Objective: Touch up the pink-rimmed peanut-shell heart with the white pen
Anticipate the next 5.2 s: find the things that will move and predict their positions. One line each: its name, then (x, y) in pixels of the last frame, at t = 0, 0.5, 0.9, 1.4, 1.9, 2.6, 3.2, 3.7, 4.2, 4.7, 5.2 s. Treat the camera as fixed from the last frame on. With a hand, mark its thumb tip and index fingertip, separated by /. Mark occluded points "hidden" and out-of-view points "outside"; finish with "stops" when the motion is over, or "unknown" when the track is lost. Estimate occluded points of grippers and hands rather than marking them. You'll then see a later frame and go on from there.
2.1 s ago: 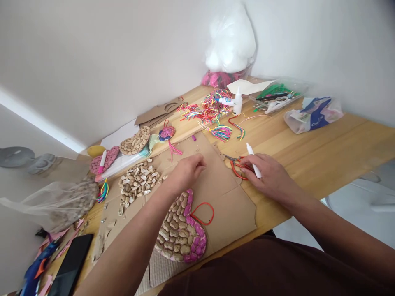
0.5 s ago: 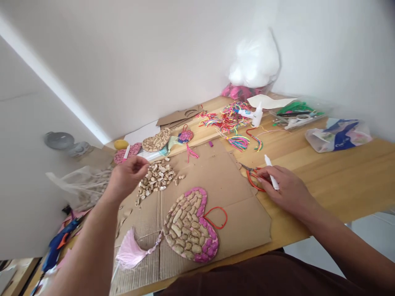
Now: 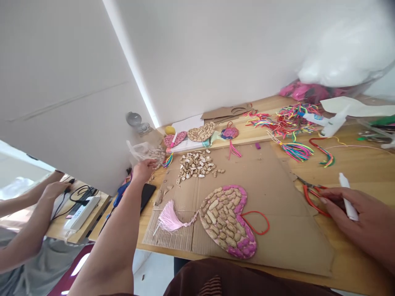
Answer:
left hand: (158, 163)/(155, 163) (192, 157)/(193, 153) (243, 161)/(245, 160) (230, 148)/(234, 149) (239, 147)/(248, 144) (242, 149)/(251, 145) (238, 151)/(250, 148) (238, 154)/(248, 154) (240, 154)/(248, 158) (244, 156)/(256, 158) (261, 154)/(259, 155)

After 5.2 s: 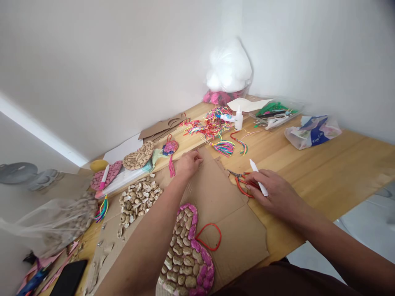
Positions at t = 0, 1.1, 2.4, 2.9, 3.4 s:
left hand: (200, 160)/(199, 161) (192, 163)/(189, 166) (195, 165)/(194, 166) (184, 173)/(184, 175) (185, 176)/(187, 178)

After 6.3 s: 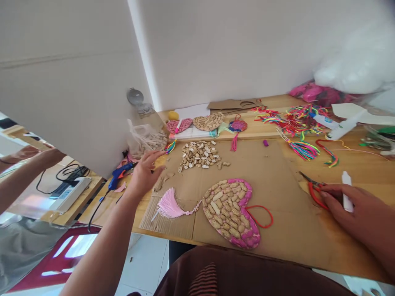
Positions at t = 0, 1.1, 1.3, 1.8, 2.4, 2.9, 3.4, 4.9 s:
white pen: (347, 192) (318, 206) (323, 206) (319, 218) (314, 226) (316, 230) (312, 229) hidden
left hand: (164, 164)/(163, 155) (205, 240)/(198, 200) (207, 237)/(200, 200) (205, 232)/(201, 205) (188, 219)/(187, 215) (187, 218)/(190, 214) (186, 221)/(193, 216) (146, 188)/(148, 189)
right hand: (321, 193)/(322, 190) (304, 209)/(299, 206) (307, 209)/(304, 206) (305, 220)/(301, 213) (300, 229)/(295, 223) (302, 231)/(297, 226) (292, 230)/(292, 224) unknown

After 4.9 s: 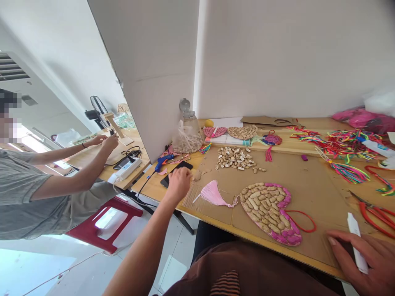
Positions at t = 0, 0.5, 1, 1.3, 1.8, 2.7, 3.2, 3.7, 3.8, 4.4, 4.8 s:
left hand: (189, 174)/(190, 176) (186, 147)/(183, 147) (196, 157)/(198, 157) (216, 198)/(222, 190) (221, 205)/(226, 201) (220, 205)/(226, 203) (219, 205)/(225, 202) (221, 206)/(225, 203) (223, 207)/(227, 203) (239, 214)/(244, 208) (239, 213)/(244, 209)

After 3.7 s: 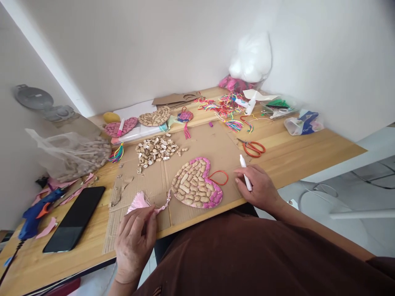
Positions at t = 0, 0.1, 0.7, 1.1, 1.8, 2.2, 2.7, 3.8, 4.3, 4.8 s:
white pen: (246, 173) (245, 172) (245, 174) (247, 175) (249, 179) (249, 180) (235, 190) (219, 179) (222, 180) (226, 190)
pink-rimmed peanut-shell heart with tassel: (195, 185) (195, 185) (195, 185) (195, 185) (195, 185) (196, 181) (194, 175) (191, 176) stops
left hand: (154, 216)/(155, 211) (156, 215)/(157, 209) (175, 209)/(176, 201) (174, 208)/(176, 202) (178, 210)/(180, 203) (192, 205)/(192, 199) (195, 202)/(202, 194) stops
right hand: (239, 179)/(235, 174) (239, 179)/(235, 171) (239, 179)/(235, 174) (241, 179)/(235, 172) (243, 180)/(238, 171) (238, 181)/(235, 176) (224, 191)/(223, 190) (212, 181)/(214, 185) (214, 181)/(217, 185) (216, 191)/(218, 192)

